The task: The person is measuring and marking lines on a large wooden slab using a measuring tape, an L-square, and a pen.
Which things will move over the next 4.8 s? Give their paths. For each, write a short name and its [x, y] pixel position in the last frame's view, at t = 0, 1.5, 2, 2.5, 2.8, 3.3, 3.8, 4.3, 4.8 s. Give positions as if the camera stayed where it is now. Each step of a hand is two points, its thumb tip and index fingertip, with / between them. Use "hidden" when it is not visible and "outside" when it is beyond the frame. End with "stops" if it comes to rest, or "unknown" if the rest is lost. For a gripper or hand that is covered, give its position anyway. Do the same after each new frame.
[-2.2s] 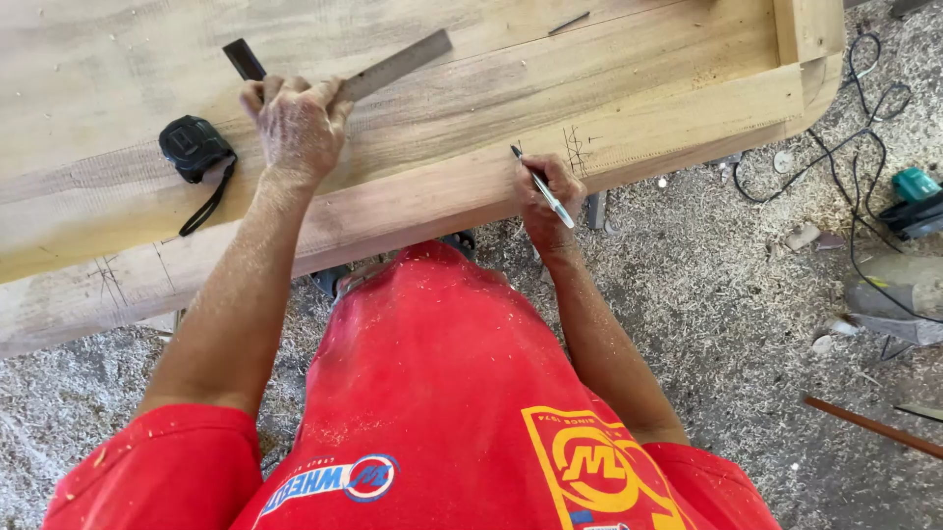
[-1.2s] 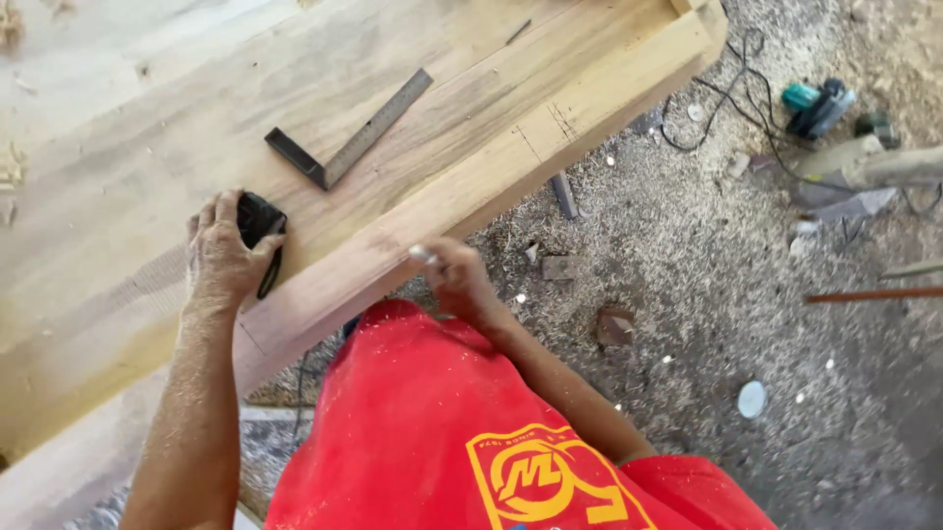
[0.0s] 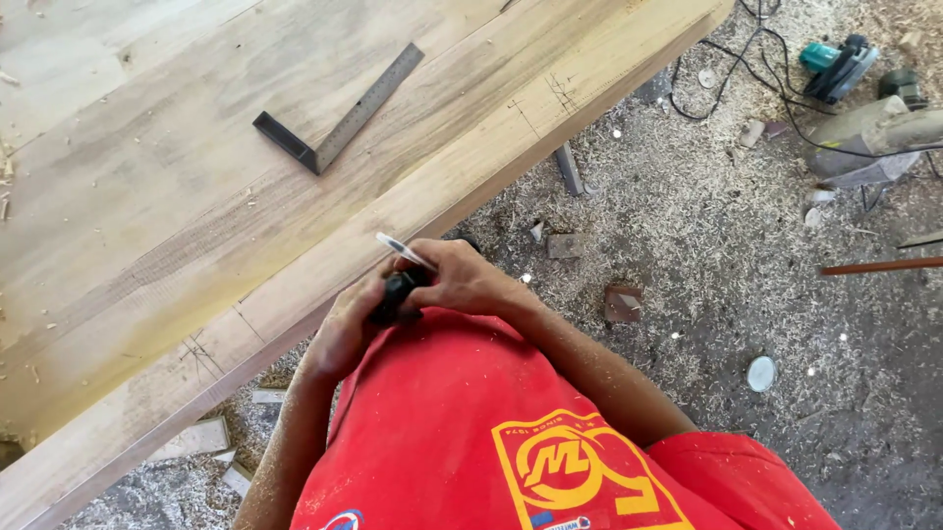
black tape measure with green blade: [393, 294] [69, 420] [47, 400] [74, 394] [107, 380] [147, 346] [151, 346] [199, 292] [187, 294]
white pen: [404, 252] [526, 66] [513, 63] [520, 67] [526, 51] [559, 22] [555, 19] [553, 20] [547, 24]
left hand: [363, 275]/[391, 247] [105, 387]/[106, 387] [95, 364]/[90, 368] [119, 362]/[115, 365] [143, 354]/[141, 355] [167, 323]/[153, 316] [172, 323]/[153, 318] [222, 282]/[204, 284] [219, 279]/[199, 282]
right hand: [408, 303]/[400, 268] [520, 96]/[517, 96] [507, 92]/[508, 89] [514, 94]/[514, 90] [526, 80]/[523, 77] [550, 56]/[551, 55] [544, 53]/[547, 51] [540, 52]/[543, 50] [538, 57]/[538, 53]

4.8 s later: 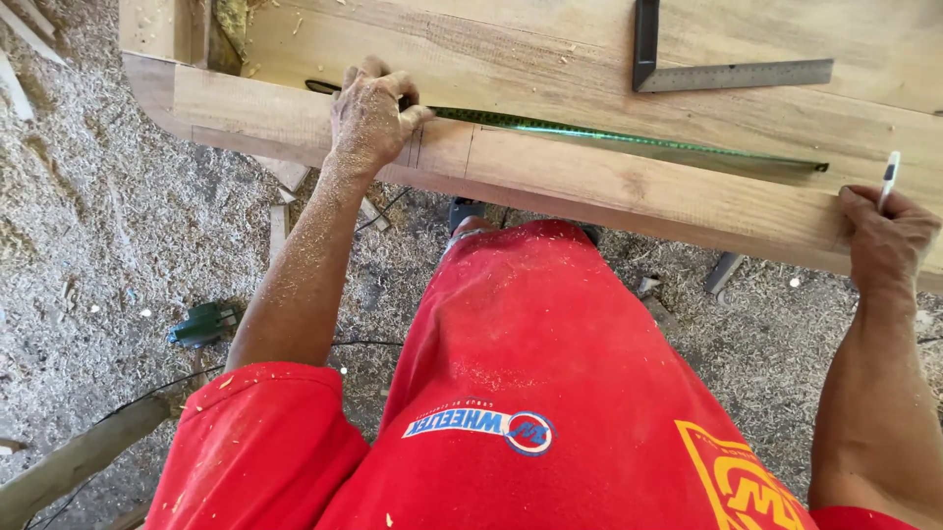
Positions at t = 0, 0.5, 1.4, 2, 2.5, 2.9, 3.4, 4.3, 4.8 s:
black tape measure with green blade: [398, 107] [398, 122] [397, 119] [356, 131] [353, 135] [358, 130] [365, 133] [381, 122] [361, 138]
white pen: [888, 180] [880, 173] [868, 176] [807, 151] [818, 148] [820, 145] [823, 150] [850, 150] [800, 176]
left hand: [431, 119]/[413, 106] [430, 120]/[415, 106] [429, 119]/[414, 101] [373, 125]/[357, 108] [376, 128]/[355, 111] [374, 124]/[354, 109] [390, 122]/[369, 118] [415, 123]/[396, 113] [386, 129]/[369, 125]
right hand: [846, 195]/[847, 191] [842, 183]/[848, 178] [828, 187]/[832, 182] [785, 175]/[793, 174] [786, 179]/[790, 177] [786, 174]/[789, 173] [793, 178]/[793, 178] [813, 185]/[817, 181] [771, 209]/[771, 207]

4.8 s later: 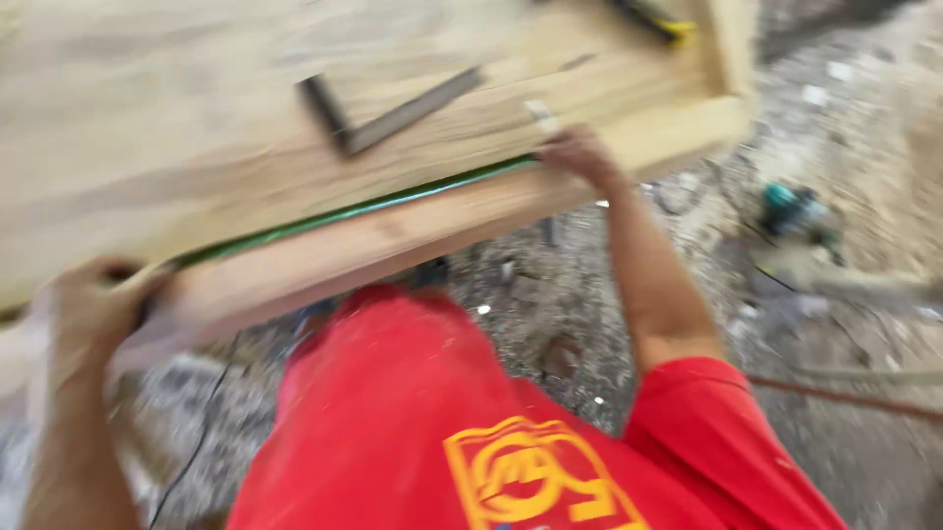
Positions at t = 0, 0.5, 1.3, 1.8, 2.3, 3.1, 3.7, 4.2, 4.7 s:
black tape measure with green blade: [136, 294] [100, 321] [91, 324] [93, 323] [89, 322] [151, 299] [173, 280] [145, 289] [114, 315]
white pen: [542, 118] [522, 122] [515, 119] [516, 120] [514, 124] [548, 127] [561, 118] [548, 115] [531, 133]
left hand: [163, 270]/[146, 275] [135, 282]/[118, 300] [124, 285]/[105, 296] [128, 282]/[109, 299] [127, 281]/[109, 298] [185, 278]/[162, 276] [196, 272]/[171, 268] [180, 272]/[164, 269] [161, 286]/[135, 287]
right hand: [540, 152]/[540, 150] [520, 150]/[522, 153] [514, 149]/[514, 148] [512, 148]/[514, 150] [512, 150]/[514, 153] [541, 156]/[542, 156] [551, 147]/[554, 146] [543, 150]/[546, 149] [525, 159]/[524, 154]

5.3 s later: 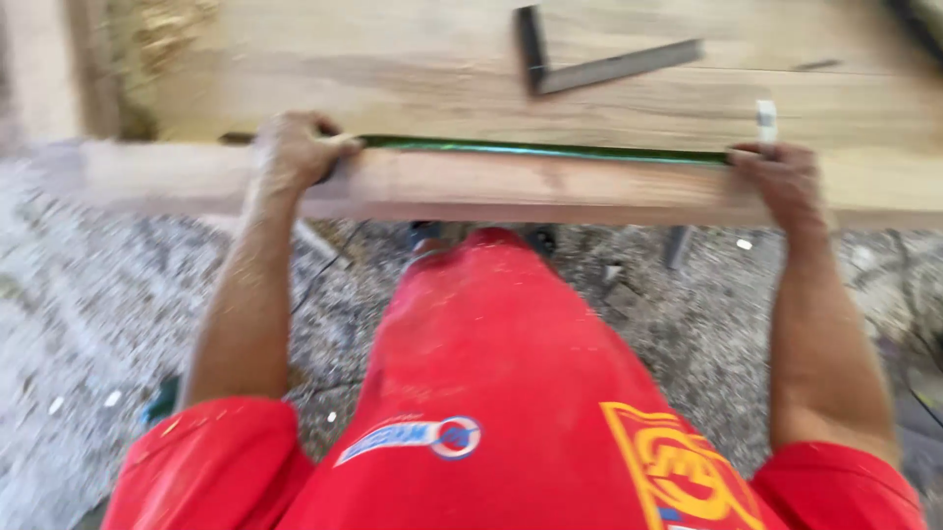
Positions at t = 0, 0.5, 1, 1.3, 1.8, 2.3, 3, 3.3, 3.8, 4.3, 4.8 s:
black tape measure with green blade: [324, 153] [331, 157] [331, 148] [328, 154] [326, 149] [307, 163] [305, 168] [285, 172] [282, 176] [286, 177] [273, 170]
white pen: [766, 127] [780, 126] [775, 134] [771, 133] [769, 130] [740, 123] [735, 118] [805, 131] [697, 231] [641, 219] [665, 182]
left hand: [357, 146]/[337, 136] [363, 150]/[345, 142] [364, 151]/[345, 145] [361, 155]/[342, 146] [360, 154]/[343, 147] [331, 158]/[315, 152] [318, 160]/[298, 156] [314, 164]/[292, 160] [307, 173]/[283, 164] [317, 167]/[291, 165] [304, 161]/[280, 156]
right hand: [736, 153]/[734, 147] [743, 153]/[743, 152] [742, 156]/[743, 153] [739, 156]/[741, 153] [737, 152]/[738, 148] [716, 147]/[717, 144] [710, 144]/[710, 142] [760, 140]/[743, 137] [673, 234]/[670, 219] [628, 224]/[621, 212] [641, 188]/[693, 153]

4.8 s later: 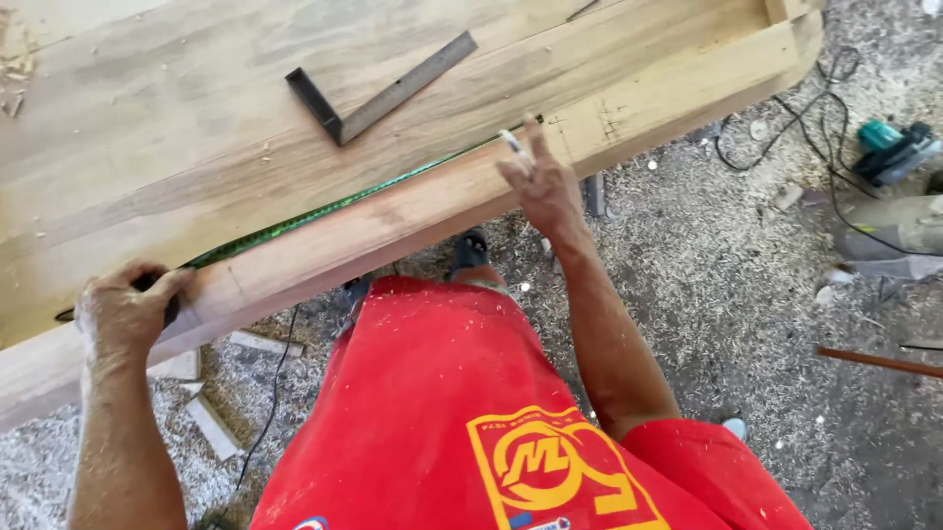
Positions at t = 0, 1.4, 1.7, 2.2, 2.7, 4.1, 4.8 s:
metal L-square with black handle: [376, 107] [376, 107] [376, 107] [376, 107] [425, 67] [576, 167] [570, 169]
black tape measure with green blade: [158, 296] [128, 286] [151, 222] [249, 107] [248, 127] stops
white pen: [517, 152] [488, 196] [499, 221] [570, 245] [592, 243] [659, 226] [594, 172]
left hand: [187, 275]/[166, 279] [147, 249]/[137, 253] [165, 187]/[154, 187] [289, 126]/[251, 78] [334, 108]/[363, 94] [529, 148]/[531, 129] [527, 153]/[525, 131]
right hand: [497, 167]/[530, 115] [480, 202]/[504, 168] [489, 228]/[509, 198] [559, 249]/[579, 235] [578, 245]/[583, 242] [645, 199]/[632, 194] [574, 155]/[567, 147]

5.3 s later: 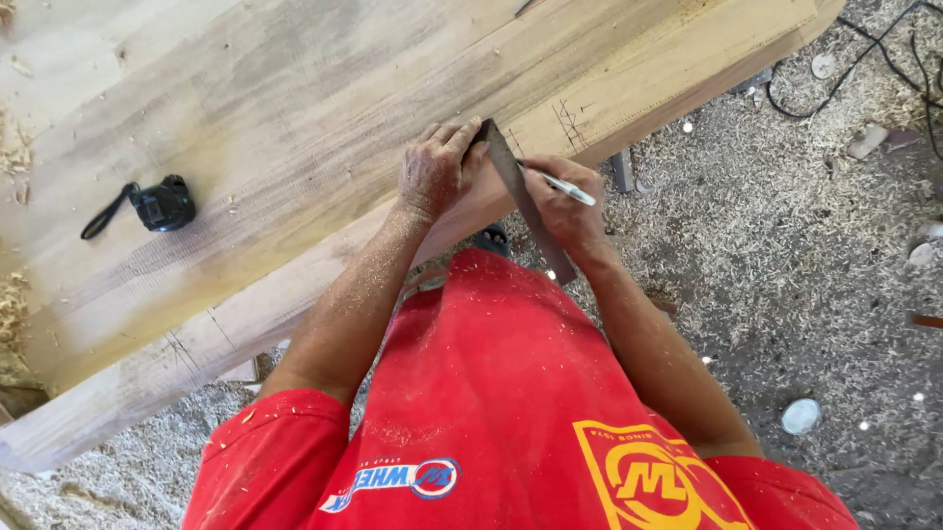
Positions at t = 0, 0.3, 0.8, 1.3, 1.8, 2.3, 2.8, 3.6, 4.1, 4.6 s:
metal L-square with black handle: [510, 171] [514, 168] [520, 166] [284, 162] [243, 251] [330, 217] [344, 229] [348, 226] [351, 225] [136, 314]
white pen: [560, 185] [572, 155] [613, 200] [694, 245] [418, 254] [408, 272] [307, 249] [318, 262] [327, 290] [436, 292]
left hand: [481, 146]/[475, 122] [481, 143]/[473, 120] [478, 139]/[473, 117] [154, 193]/[143, 183] [114, 284]/[105, 270] [207, 235]/[205, 223] [225, 249]/[214, 230] [233, 245]/[224, 225] [233, 243]/[226, 226] [43, 395]/[49, 383]
right hand: [531, 169]/[524, 159] [536, 145]/[529, 136] [576, 211]/[569, 206] [636, 232]/[631, 231] [383, 244]/[380, 234] [371, 261]/[370, 251] [275, 251]/[277, 232] [291, 268]/[289, 259] [303, 293]/[297, 285] [406, 282]/[401, 268]

